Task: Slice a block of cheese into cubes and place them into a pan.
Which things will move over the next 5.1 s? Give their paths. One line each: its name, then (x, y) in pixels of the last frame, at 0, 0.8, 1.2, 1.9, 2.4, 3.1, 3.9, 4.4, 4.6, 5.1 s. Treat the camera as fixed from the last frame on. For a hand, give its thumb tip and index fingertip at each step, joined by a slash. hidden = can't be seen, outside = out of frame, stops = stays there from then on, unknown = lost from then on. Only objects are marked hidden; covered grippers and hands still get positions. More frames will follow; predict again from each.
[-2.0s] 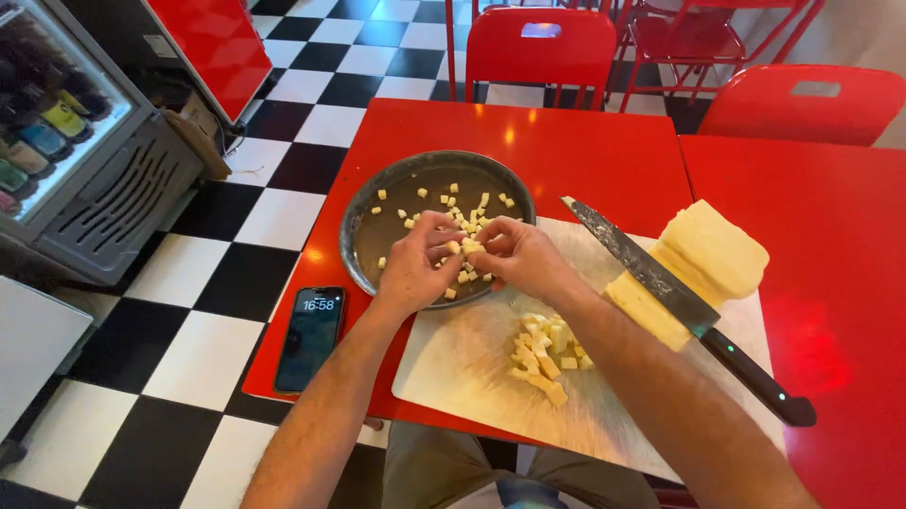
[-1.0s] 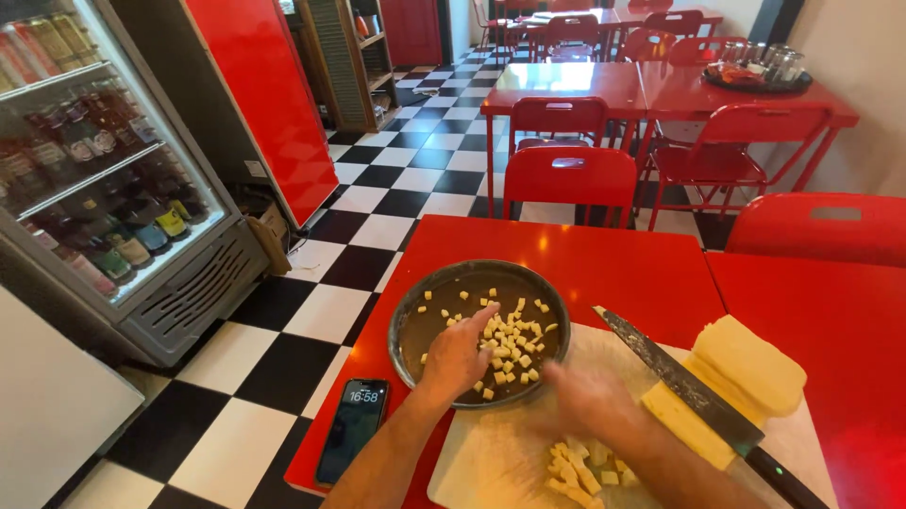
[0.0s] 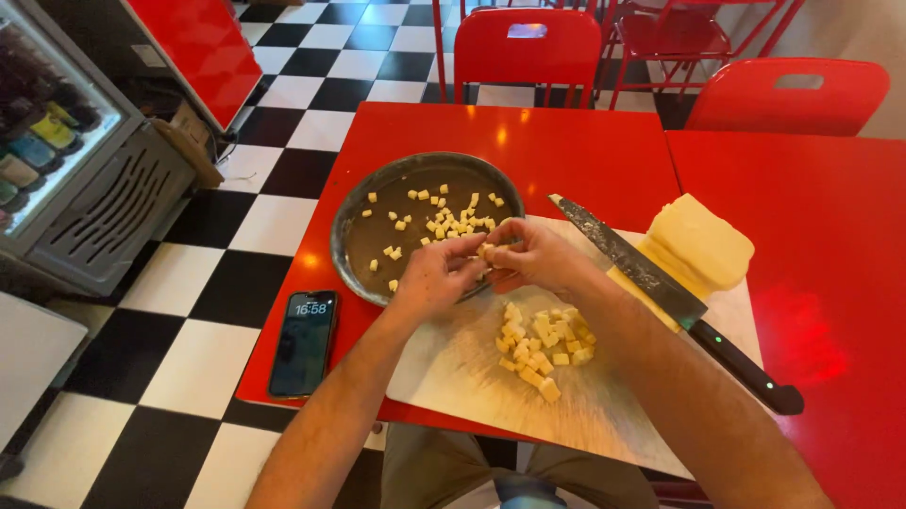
clump of cheese cubes: hidden hidden hidden hidden (514, 310) (471, 254) (455, 229) (463, 224) (463, 227) (452, 232)
left hand: (482, 265)/(485, 241) (481, 257)/(474, 223) (470, 251)/(467, 235) (499, 313)/(500, 298) (512, 320)/(511, 299) (465, 250)/(465, 236) (449, 242)/(441, 213) (461, 233)/(460, 219) (459, 235)/(455, 221) (450, 236)/(455, 208)
right hand: (488, 254)/(487, 251) (480, 237)/(473, 237) (479, 242)/(489, 235) (533, 328)/(522, 317) (527, 312)/(523, 302) (479, 254)/(477, 239) (471, 230)/(470, 210) (471, 219)/(471, 206) (469, 222)/(471, 215) (464, 226)/(461, 222)

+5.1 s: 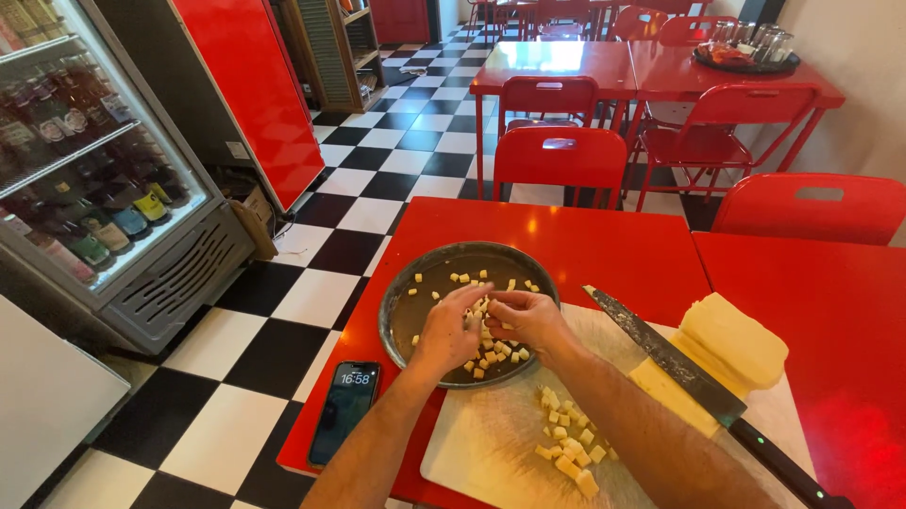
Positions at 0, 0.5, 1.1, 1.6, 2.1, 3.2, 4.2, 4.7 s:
clump of cheese cubes: hidden hidden hidden hidden hidden (547, 401) (494, 317) (489, 304)
left hand: (480, 312)/(486, 286) (480, 323)/(482, 297) (514, 374)/(515, 364) (491, 316)/(493, 292) (494, 309)/(483, 299) (489, 386)/(480, 374) (493, 324)/(490, 310) (482, 310)/(489, 290)
right hand: (493, 303)/(489, 299) (498, 308)/(494, 283) (525, 384)/(527, 366) (502, 309)/(495, 302) (504, 306)/(507, 296) (546, 419)/(544, 392) (505, 312)/(505, 306) (502, 311)/(497, 301)

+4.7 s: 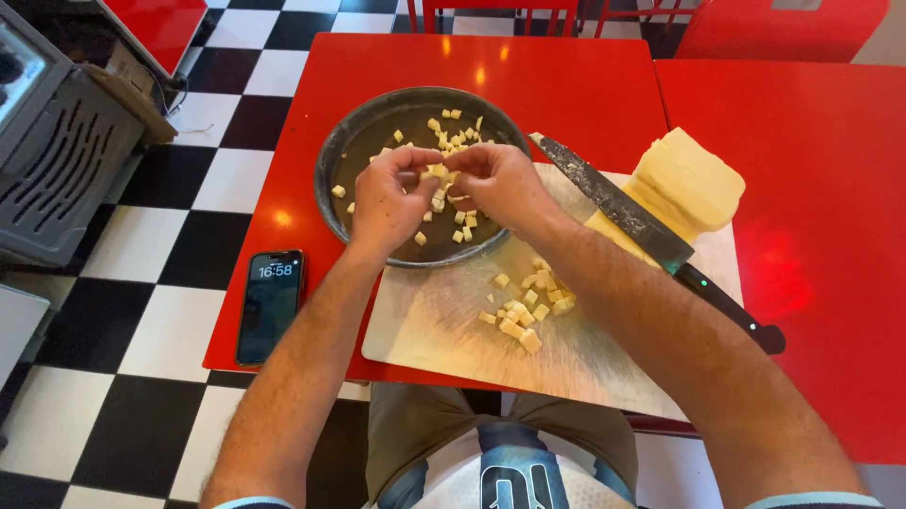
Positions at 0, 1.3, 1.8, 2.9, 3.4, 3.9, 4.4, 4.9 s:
clump of cheese cubes: hidden (498, 325) (472, 208) (456, 192) (452, 190) (463, 179) (464, 177) (444, 189)
left hand: (432, 181)/(438, 157) (448, 230)/(450, 206) (450, 226)/(458, 184) (453, 202)/(451, 171) (444, 202)/(450, 172) (448, 195)/(434, 158) (440, 198)/(434, 149) (448, 199)/(443, 178)
right hand: (454, 182)/(448, 171) (508, 347)/(480, 316) (474, 213)/(467, 202) (472, 176)/(461, 174) (467, 190)/(457, 174) (463, 182)/(467, 171) (465, 180)/(462, 172) (463, 186)/(466, 188)

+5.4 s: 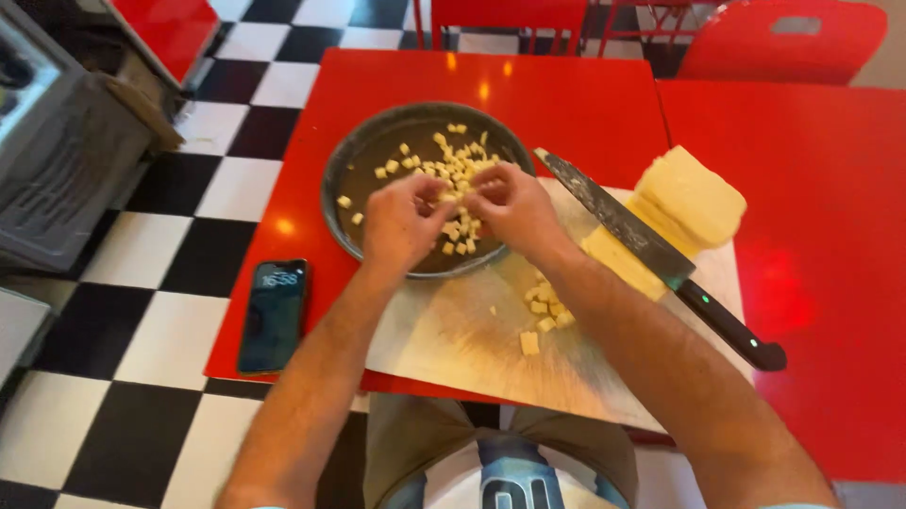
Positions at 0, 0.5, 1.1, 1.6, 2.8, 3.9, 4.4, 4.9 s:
left hand: (453, 201)/(444, 177) (492, 251)/(493, 234) (473, 236)/(469, 199) (453, 199)/(454, 181) (450, 208)/(464, 177) (457, 206)/(453, 192) (479, 243)/(485, 233) (473, 232)/(480, 197)
right hand: (470, 191)/(475, 186) (525, 282)/(525, 267) (469, 227)/(478, 211) (471, 203)/(471, 196) (463, 204)/(459, 208) (470, 193)/(466, 190) (535, 345)/(507, 315) (481, 225)/(474, 211)

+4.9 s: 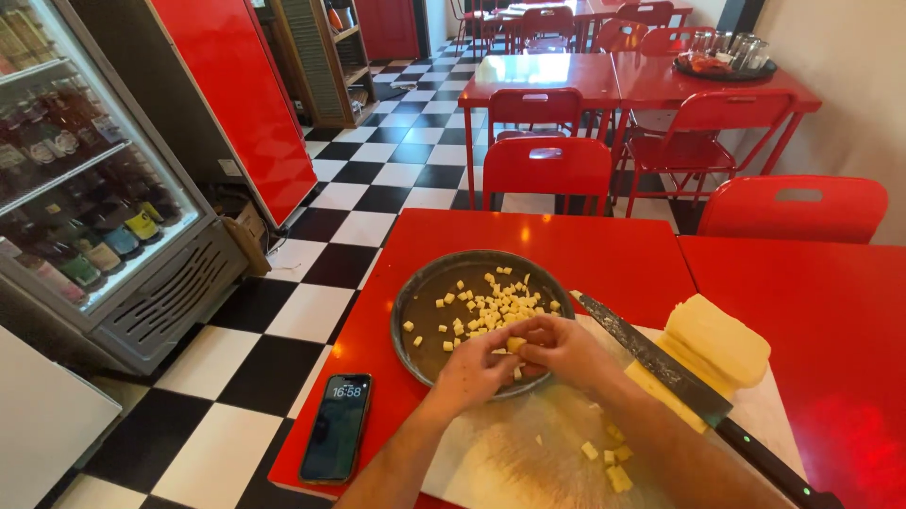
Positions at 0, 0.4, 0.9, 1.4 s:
left hand: (514, 362)/(520, 331) (492, 331)/(492, 321) (493, 354)/(496, 338) (523, 359)/(526, 349)
right hand: (521, 356)/(514, 344) (506, 333)/(501, 325) (517, 359)/(510, 337) (568, 422)/(557, 403)

